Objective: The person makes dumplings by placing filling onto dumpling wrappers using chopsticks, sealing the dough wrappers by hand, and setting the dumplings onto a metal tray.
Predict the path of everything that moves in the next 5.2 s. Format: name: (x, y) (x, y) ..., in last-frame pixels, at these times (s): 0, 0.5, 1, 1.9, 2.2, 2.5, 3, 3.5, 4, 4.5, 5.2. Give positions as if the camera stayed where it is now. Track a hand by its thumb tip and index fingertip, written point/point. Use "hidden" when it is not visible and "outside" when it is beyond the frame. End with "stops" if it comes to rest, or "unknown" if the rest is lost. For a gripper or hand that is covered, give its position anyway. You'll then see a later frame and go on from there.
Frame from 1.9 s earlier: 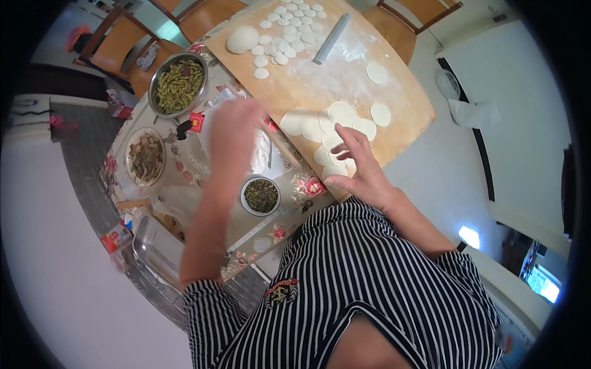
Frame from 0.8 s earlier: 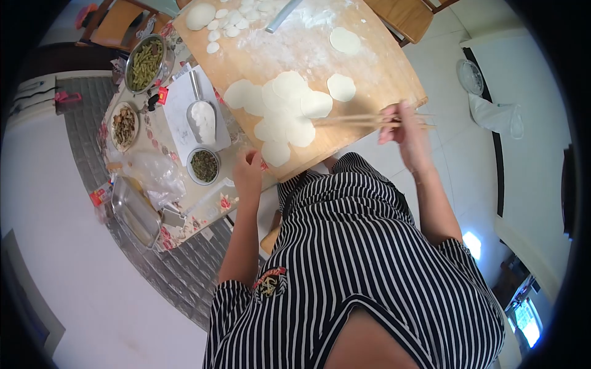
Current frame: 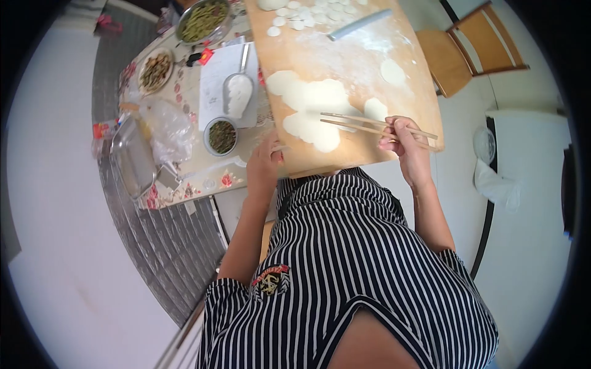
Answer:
pair of wooden chopsticks: (379, 128) (257, 132) (224, 133) (228, 131) (237, 126) (234, 131) (233, 131) (231, 132) (243, 128) (211, 140) (223, 134)
round dumpling wrapper: (280, 149) (203, 184) (201, 172) (202, 166) (193, 161) (200, 149) (197, 147) (196, 150) (181, 158) (175, 160) (181, 161)
left hand: (278, 149)/(272, 139) (197, 183)/(201, 172) (194, 169)/(200, 160) (195, 162)/(203, 156) (184, 158)/(192, 151) (183, 142)/(199, 134) (186, 143)/(197, 135) (184, 146)/(195, 139) (170, 156)/(178, 149) (163, 160)/(171, 152) (168, 162)/(184, 149)
right hand: (401, 120)/(387, 121) (249, 121)/(248, 122) (206, 131)/(210, 130) (217, 119)/(219, 128) (231, 109)/(229, 119) (231, 113)/(227, 122) (231, 111)/(230, 120) (230, 112)/(226, 122) (242, 111)/(241, 119) (210, 150)/(208, 140) (212, 158)/(197, 150)

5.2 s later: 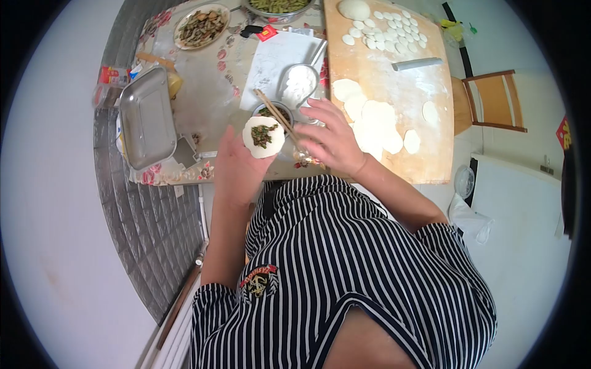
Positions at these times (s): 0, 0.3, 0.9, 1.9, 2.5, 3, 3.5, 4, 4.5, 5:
round dumpling wrapper: (263, 137) (359, 143) (427, 178) (472, 209) (462, 198) (454, 190) (447, 170) (440, 164) (437, 160) (436, 159)
left hand: (250, 133)/(262, 123) (372, 160)/(368, 125) (432, 193)/(437, 162) (478, 221)/(462, 189) (450, 183)/(442, 177) (451, 171)/(444, 169) (451, 166)/(443, 154) (435, 169)/(438, 151) (429, 159)/(427, 145) (428, 156)/(423, 146)
right hand: (306, 145)/(297, 132) (362, 163)/(363, 163) (434, 184)/(436, 176) (469, 262)/(467, 153) (465, 191)/(455, 169) (460, 193)/(457, 161) (446, 182)/(440, 158) (445, 175)/(444, 159) (446, 166)/(443, 156) (451, 163)/(443, 156)

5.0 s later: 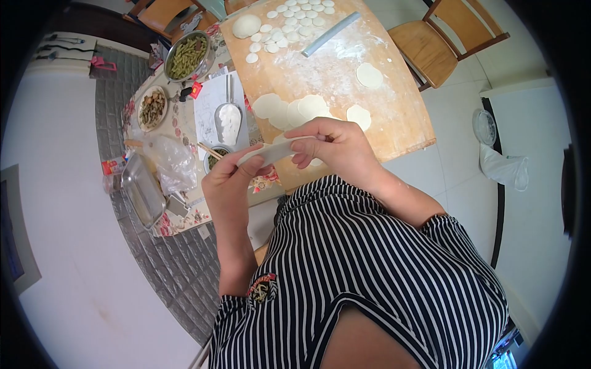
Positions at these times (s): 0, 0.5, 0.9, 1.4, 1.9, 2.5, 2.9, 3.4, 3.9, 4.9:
round dumpling wrapper: (275, 150) (282, 150) (282, 152) (280, 155) (278, 156) (279, 157) (281, 158) (287, 157) (288, 159) (254, 163)
left hand: (258, 155)/(257, 146) (272, 156)/(272, 148) (278, 161)/(275, 150) (265, 158)/(267, 147) (266, 169)/(265, 150) (250, 169)/(258, 158) (258, 161)/(269, 153) (268, 155)/(278, 150) (273, 159)/(278, 155) (233, 180)/(225, 155)
right hand: (297, 143)/(289, 140) (288, 157)/(284, 150) (291, 156)/(287, 149) (293, 152)/(287, 148) (300, 150)/(289, 144) (302, 150)/(295, 147) (298, 155)/(290, 152) (299, 152)/(296, 152) (296, 156)/(293, 156) (237, 173)/(234, 164)

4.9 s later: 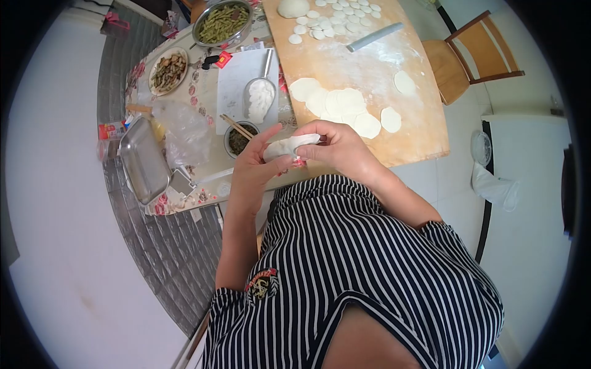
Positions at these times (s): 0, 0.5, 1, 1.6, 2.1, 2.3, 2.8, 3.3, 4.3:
round dumpling wrapper: (289, 146) (250, 149) (211, 162) (155, 165) stops
round dumpling wrapper: hidden hidden hidden hidden hidden (347, 101) (354, 101) (331, 100) (213, 199)
left hand: (291, 158)/(280, 129) (209, 157)/(213, 139) (166, 174)/(172, 171) (136, 175)/(136, 171) (167, 144)/(170, 137) (215, 142)/(220, 135) (270, 141)/(275, 136) (289, 139)/(299, 140) (203, 193)/(208, 184)
right hand: (300, 151)/(294, 141) (230, 146)/(231, 144) (186, 167)/(187, 162) (205, 154)/(204, 151) (343, 123)/(343, 124) (347, 133)/(349, 133) (358, 96)/(366, 93) (340, 97)/(346, 98) (265, 153)/(244, 156)

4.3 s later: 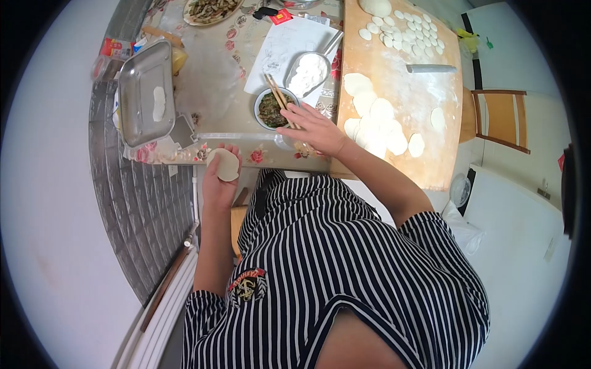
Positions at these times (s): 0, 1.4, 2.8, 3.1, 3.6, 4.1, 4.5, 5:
pair of wooden chopsticks: (283, 106) (311, 114) (323, 121) (322, 117) (320, 116) (307, 132) (311, 123) (306, 113)
round dumpling wrapper: (223, 164) (223, 132) (260, 113) (267, 113) (263, 112) (250, 108) (222, 121) (224, 127)
left hand: (216, 154)/(222, 145) (218, 121)/(226, 118) (245, 103)/(264, 97) (251, 102)/(270, 98) (247, 102)/(266, 97) (232, 102)/(247, 96) (208, 116)/(221, 107) (210, 122)/(221, 114)
right hand: (302, 134)/(281, 129) (304, 102)/(299, 107) (338, 107)/(322, 113) (341, 104)/(325, 109) (337, 103)/(321, 109) (305, 130)/(297, 129) (312, 115)/(305, 116) (303, 103)/(297, 109)

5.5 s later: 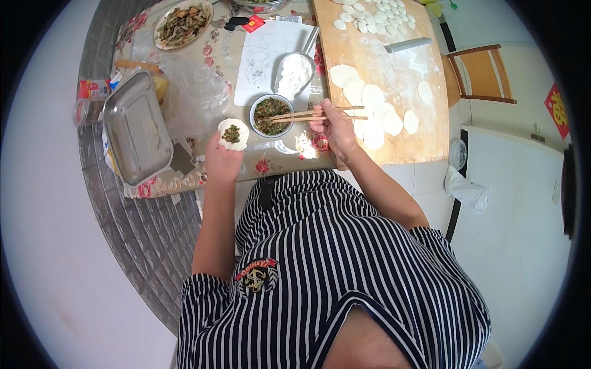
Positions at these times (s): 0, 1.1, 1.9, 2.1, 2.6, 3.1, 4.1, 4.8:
pair of wooden chopsticks: (316, 115) (316, 118) (318, 123) (317, 124) (332, 120) stops
round dumpling wrapper: (233, 135) (262, 125) (232, 132) (232, 134) (294, 121) (365, 117) (387, 124) (377, 131)
left hand: (217, 131)/(227, 123) (246, 117)/(262, 111) (217, 127)/(230, 118) (218, 129)/(231, 119) (266, 106)/(302, 103) (344, 98)/(366, 96) (404, 148)/(384, 117) (367, 106)/(375, 104)
right hand: (327, 102)/(315, 109) (337, 101)/(318, 109) (329, 116)/(321, 120) (327, 116)/(318, 121) (321, 142)/(321, 124) (363, 145)/(361, 134) (396, 146)/(390, 87) (392, 113)/(363, 86)

